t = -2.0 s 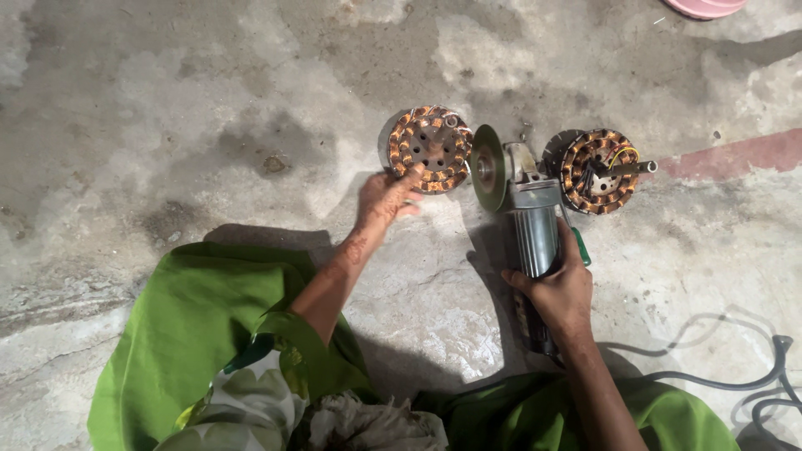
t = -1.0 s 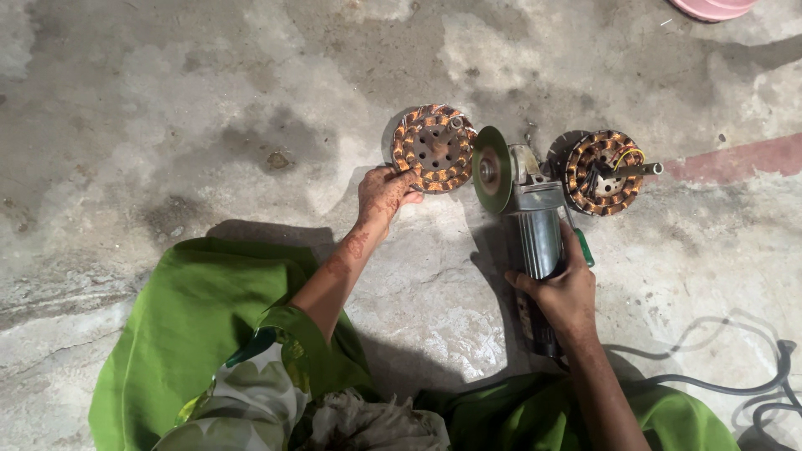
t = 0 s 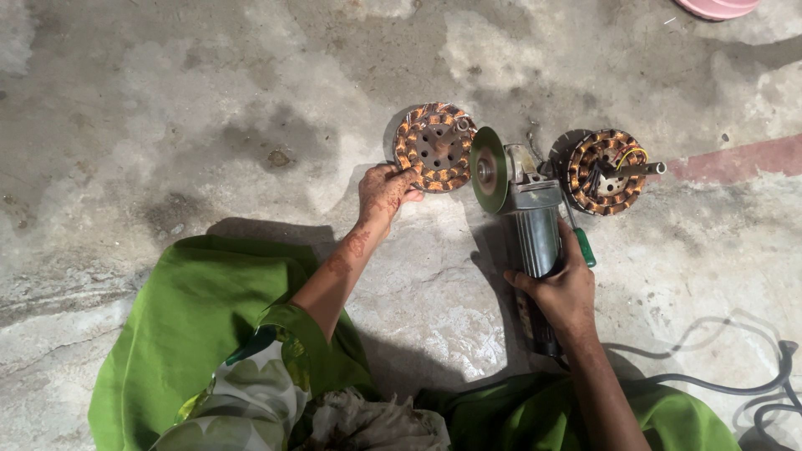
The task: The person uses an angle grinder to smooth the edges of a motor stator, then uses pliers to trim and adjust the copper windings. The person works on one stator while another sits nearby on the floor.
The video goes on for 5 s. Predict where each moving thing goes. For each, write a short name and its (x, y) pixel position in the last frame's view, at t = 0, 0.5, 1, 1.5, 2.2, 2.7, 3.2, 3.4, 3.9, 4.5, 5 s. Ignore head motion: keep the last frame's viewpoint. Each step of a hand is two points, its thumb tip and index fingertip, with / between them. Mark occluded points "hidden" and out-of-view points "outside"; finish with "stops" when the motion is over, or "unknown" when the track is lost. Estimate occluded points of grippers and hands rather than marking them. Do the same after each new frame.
left hand: (417, 171)/(415, 176) (416, 171)/(414, 177) (415, 171)/(413, 179) (414, 170)/(412, 177) (414, 168)/(412, 173) (426, 173)/(425, 178) (430, 185)/(429, 182) stops

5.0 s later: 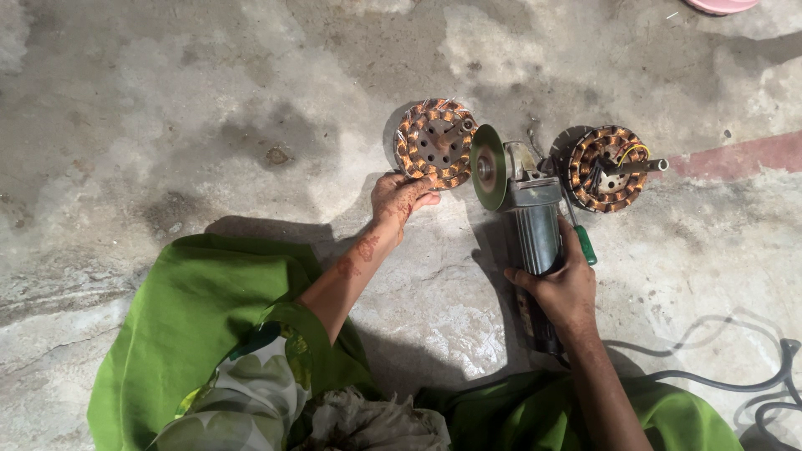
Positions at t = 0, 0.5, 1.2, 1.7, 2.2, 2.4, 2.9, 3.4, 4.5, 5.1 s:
right hand: (506, 276)/(563, 219) (506, 275)/(562, 217) (505, 275)/(562, 218) (507, 277)/(562, 218) (525, 271)/(569, 219) (520, 273)/(568, 218) (511, 270)/(565, 214) stops

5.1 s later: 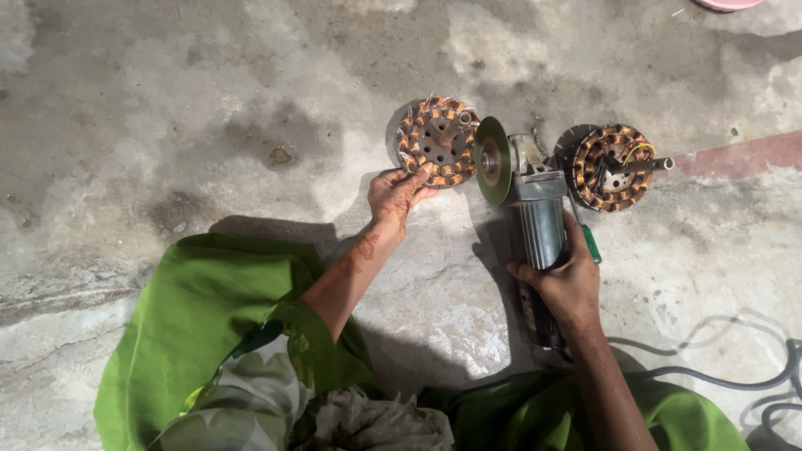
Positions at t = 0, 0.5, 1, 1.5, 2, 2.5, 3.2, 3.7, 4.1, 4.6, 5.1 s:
angle grinder with green disc: (540, 225) (539, 227) (538, 226) (550, 231) (555, 240) (546, 240) (540, 241) (534, 242) stops
left hand: (427, 169)/(427, 171) (425, 170)/(427, 172) (426, 170)/(425, 172) (430, 170)/(428, 178) (420, 164)/(414, 174) (438, 187)/(434, 175) (428, 181)/(428, 175) stops
right hand: (511, 272)/(564, 212) (510, 274)/(565, 212) (509, 273)/(565, 213) (521, 274)/(571, 220) (529, 276)/(573, 230) (521, 279)/(559, 230) (510, 285)/(556, 231) (503, 287)/(553, 233) stops

